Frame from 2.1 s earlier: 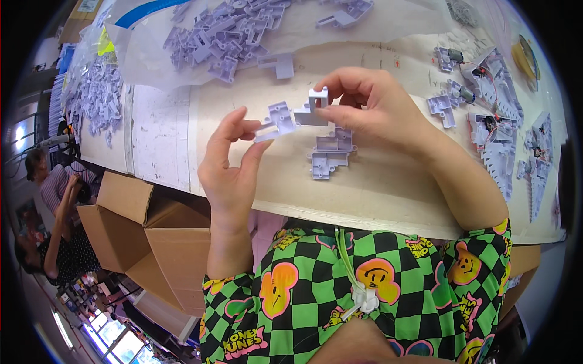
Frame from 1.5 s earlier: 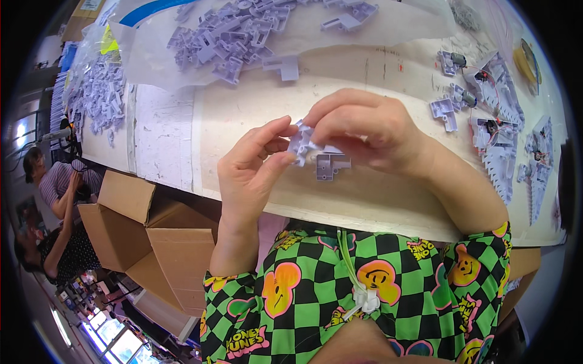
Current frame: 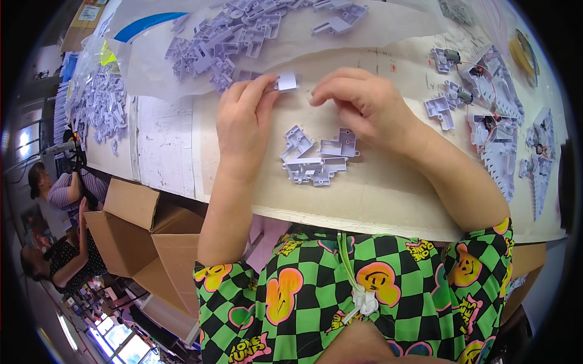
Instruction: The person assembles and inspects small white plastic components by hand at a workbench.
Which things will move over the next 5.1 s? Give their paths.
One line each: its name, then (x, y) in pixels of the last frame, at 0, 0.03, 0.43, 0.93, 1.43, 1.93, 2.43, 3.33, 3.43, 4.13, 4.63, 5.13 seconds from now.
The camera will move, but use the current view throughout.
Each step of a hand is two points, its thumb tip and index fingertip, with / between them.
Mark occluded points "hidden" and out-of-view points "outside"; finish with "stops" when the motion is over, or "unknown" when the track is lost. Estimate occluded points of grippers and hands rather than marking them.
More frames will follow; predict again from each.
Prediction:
white plastic housing part: (284, 82) (285, 83) (282, 98) (296, 123) (293, 130) (299, 130) (318, 129) stops
white plastic housing part: (248, 76) (248, 76) (248, 76) (248, 76) (248, 76) (248, 76) (253, 91) (296, 101) (310, 95) (302, 103) (314, 103) (314, 103)
white plastic housing part: (221, 78) (221, 78) (221, 78) (221, 78) (221, 78) (221, 78) (221, 78) (221, 78) (221, 78) (281, 113) (307, 136) hidden
left hand: (276, 96)/(270, 75) (274, 96)/(269, 77) (273, 112)/(290, 104) (278, 131)/(280, 110) (262, 123)/(269, 110) (269, 132)/(274, 116) (250, 109)/(238, 89) (269, 130)/(258, 106) (240, 108)/(209, 79) (275, 137)/(270, 111) (296, 159)/(289, 127) (294, 102)/(290, 65)
right hand: (342, 107)/(321, 102) (343, 104)/(323, 98) (316, 117)/(309, 95) (318, 121)/(311, 112) (317, 130)/(314, 121) (320, 120)/(315, 112) (325, 120)/(326, 114) (321, 97)/(317, 101) (334, 92)/(336, 95) (320, 104)/(315, 93) (317, 109)/(307, 120) (349, 52)/(333, 52)

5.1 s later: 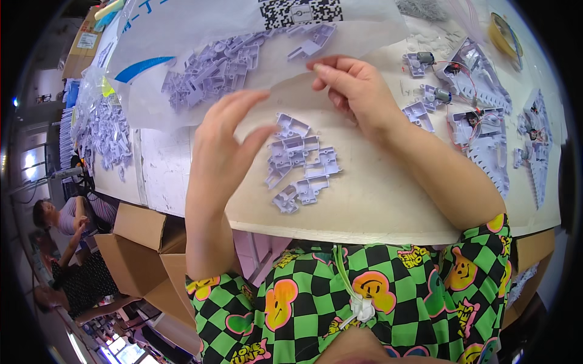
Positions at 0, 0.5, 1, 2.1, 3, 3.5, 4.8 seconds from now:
white plastic housing part: (306, 49) (297, 58) (280, 77) (271, 152) (396, 29) (408, 96) hidden
left hand: (272, 129)/(264, 95) (265, 72)/(267, 63) (274, 91)/(277, 85) (284, 161)/(286, 141) (328, 175)/(319, 136) (303, 154)/(279, 116) (177, 118)/(165, 105)
right hand: (316, 74)/(304, 75) (322, 65)/(312, 56) (307, 82)/(302, 70) (289, 147)/(283, 135) (434, 91)/(401, 27) (407, 101)/(407, 90) (309, 114)/(301, 110)

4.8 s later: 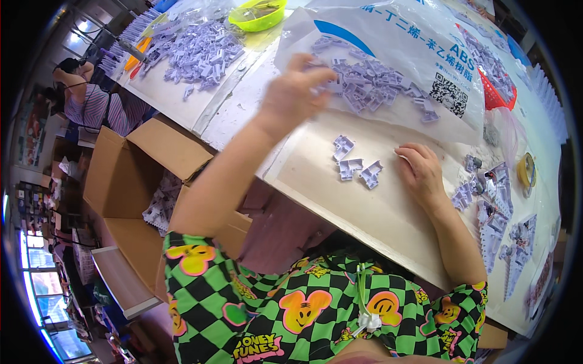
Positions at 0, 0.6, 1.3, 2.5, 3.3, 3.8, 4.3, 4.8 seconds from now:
large printed plastic bag: (387, 64) (387, 64) (389, 58) (393, 43) (372, 29) (393, 41) (411, 47) (390, 38)
heap of white plastic parts: (366, 84) (366, 84) (366, 84) (366, 84) (378, 78) (379, 80) (383, 85) (375, 94)
left hand: (325, 92)/(332, 77) (217, 55)/(217, 43) (356, 192)/(371, 178) (302, 2)/outside (316, 28)/outside (298, 21)/outside (304, 16)/outside (284, 14)/(286, 11)
right hand: (402, 160)/(400, 153) (399, 165)/(398, 158) outside outside (344, 3)/outside (363, 14)/(372, 8) (347, 8)/(354, 2) (345, 20)/(350, 13)

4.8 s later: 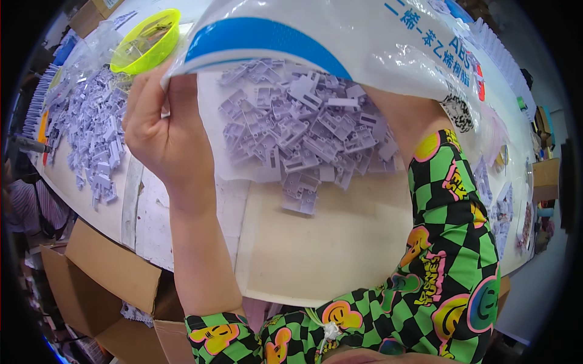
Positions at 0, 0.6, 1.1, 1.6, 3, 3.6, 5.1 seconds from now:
large printed plastic bag: (323, 59) (316, 114) (317, 136) (323, 143) (300, 128) stops
heap of white plastic parts: (305, 123) (290, 132) (283, 144) (289, 134) stops
white plastic housing part: (301, 197) (301, 197) (301, 197) (300, 213) (331, 208) (335, 211) (331, 225)
left hand: (185, 66)/(187, 58) (236, 66)/(233, 63) (252, 73)/(250, 71) (256, 75)/(252, 80) (326, 204)/(319, 187) (326, 218)/(324, 207) (317, 239)/(308, 219)
right hand: (258, 39)/(260, 26) (302, 97)/(300, 85) (318, 111)/(319, 98) (321, 219)/(318, 217) (346, 220)/(339, 203) (348, 212)/(338, 211) (355, 214)/(349, 196)

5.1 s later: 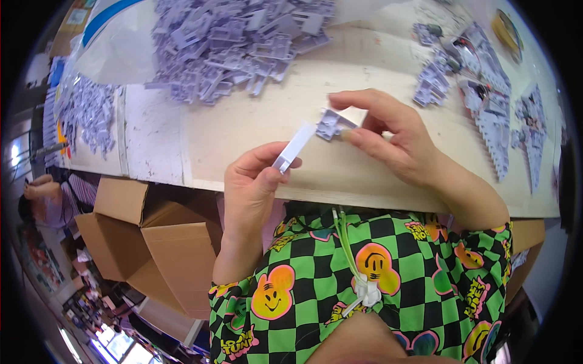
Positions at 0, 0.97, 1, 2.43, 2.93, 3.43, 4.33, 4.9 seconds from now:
white plastic housing part: (293, 149) (329, 137) (335, 127) (340, 127) (342, 125) (349, 113) hidden hidden
left hand: (277, 173)/(282, 141) (275, 151)/(280, 134) (264, 144)/(266, 126) (298, 151)/(296, 127) unknown
right hand: (352, 132)/(339, 103) (352, 125)/(347, 129) (355, 119)/(349, 120) (360, 117)/(348, 122) (362, 110)/(349, 116) (371, 105)/(359, 108) (378, 95)/(371, 87) (391, 104)/(383, 94)

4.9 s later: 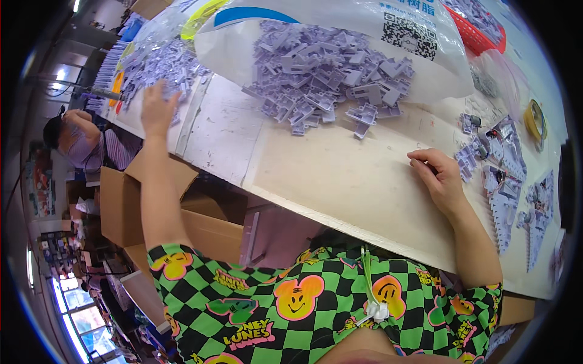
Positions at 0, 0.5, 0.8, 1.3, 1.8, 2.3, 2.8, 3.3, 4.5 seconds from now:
white plastic housing part: hidden hidden (295, 123) (309, 149) (328, 172) (331, 174) (331, 174) (331, 174) (332, 182)
white plastic housing part: hidden (323, 108) (323, 108) (323, 108) (323, 108) (350, 142) (376, 157) (378, 162) (378, 165)
white plastic housing part: hidden (303, 121) (315, 129) stops
left hand: (177, 93)/(161, 80) (281, 111)/(269, 85) (297, 138)/(294, 108) (303, 163)/(315, 145) (311, 162)/(317, 142) (337, 151)/(340, 140) (356, 158)/(362, 144) (358, 174)/(369, 158) (324, 194)/(323, 160)
right hand: (417, 164)/(412, 156) (419, 168)/(415, 159) (417, 168)/(412, 160) (417, 169)/(412, 161) (414, 169)/(409, 162) (411, 169)/(407, 162) (388, 170)/(389, 150) (396, 163)/(392, 149) (398, 167)/(395, 158)

